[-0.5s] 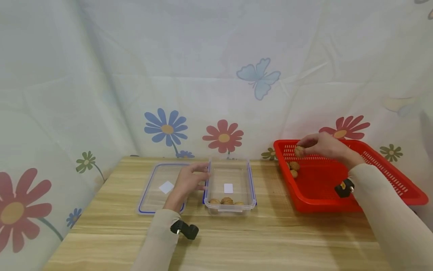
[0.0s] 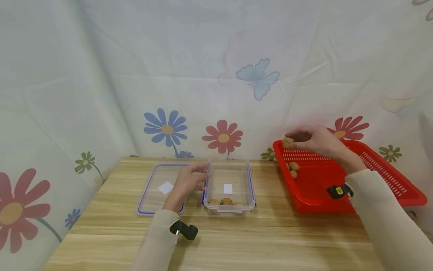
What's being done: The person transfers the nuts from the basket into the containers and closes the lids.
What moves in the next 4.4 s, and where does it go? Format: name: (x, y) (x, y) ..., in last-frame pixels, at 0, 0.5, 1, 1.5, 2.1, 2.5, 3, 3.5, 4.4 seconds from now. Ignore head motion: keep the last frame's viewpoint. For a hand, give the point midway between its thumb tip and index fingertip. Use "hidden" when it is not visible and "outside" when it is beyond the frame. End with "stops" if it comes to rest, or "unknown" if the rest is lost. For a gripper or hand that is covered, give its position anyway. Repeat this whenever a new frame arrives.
brown walnut: (288, 142) (269, 148) (246, 159) (230, 174) (219, 184) (217, 194) stops
right hand: (281, 142) (264, 147) (241, 158) (226, 171) (214, 182) (213, 185) (212, 190) (214, 187) (244, 153)

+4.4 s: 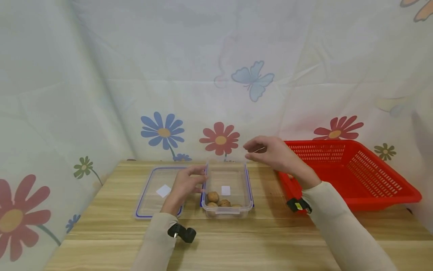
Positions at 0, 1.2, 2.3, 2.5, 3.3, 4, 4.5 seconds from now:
brown walnut: (290, 174) (290, 174) (290, 174) (290, 175) (290, 172) (293, 152) (283, 146)
right hand: (240, 153) (281, 148) (280, 172) (280, 174) (281, 171) (284, 152) (277, 146)

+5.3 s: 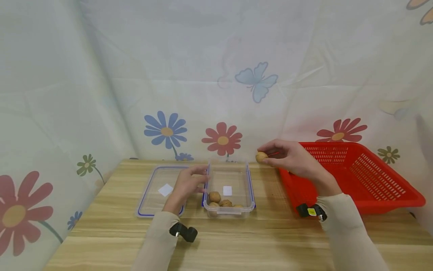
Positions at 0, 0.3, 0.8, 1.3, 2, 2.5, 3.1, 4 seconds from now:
brown walnut: (261, 157) (253, 161) (237, 174) (227, 188) (225, 196) (225, 197) stops
right hand: (256, 156) (247, 160) (233, 173) (221, 186) (219, 193) (219, 195) (218, 195) (237, 161)

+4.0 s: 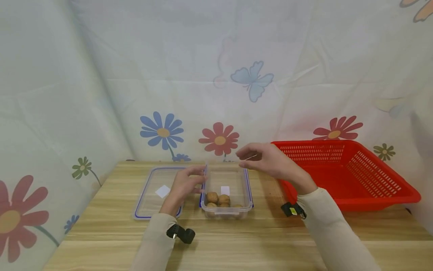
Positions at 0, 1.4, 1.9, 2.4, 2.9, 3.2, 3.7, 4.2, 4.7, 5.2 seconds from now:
brown walnut: (290, 167) (290, 167) (290, 167) (290, 167) (292, 170) (292, 169) (293, 154) (284, 145) (271, 149) (254, 165)
right hand: (234, 161) (281, 147) (283, 155) (281, 163) (283, 170) (283, 167) (284, 153) (276, 146) (265, 150) (248, 165)

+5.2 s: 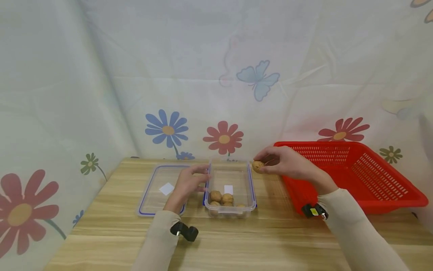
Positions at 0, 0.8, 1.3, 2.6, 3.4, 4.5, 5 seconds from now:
brown walnut: (258, 166) (241, 189) (239, 197) stops
right hand: (252, 166) (235, 189) (232, 195) (230, 193) (250, 164) (282, 156) (280, 164)

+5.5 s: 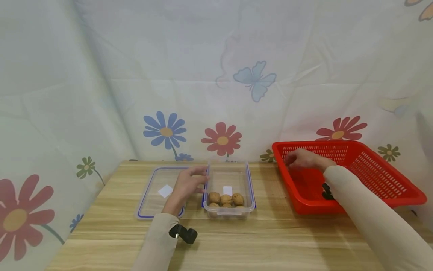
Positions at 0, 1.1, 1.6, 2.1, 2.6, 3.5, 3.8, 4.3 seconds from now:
brown walnut: (288, 167) (291, 156) (286, 149) (271, 147) (251, 158) (221, 179) (219, 182) (216, 186)
right hand: (278, 166) (283, 155) (278, 147) (265, 147) (246, 157) (216, 177) (213, 179) (213, 182)

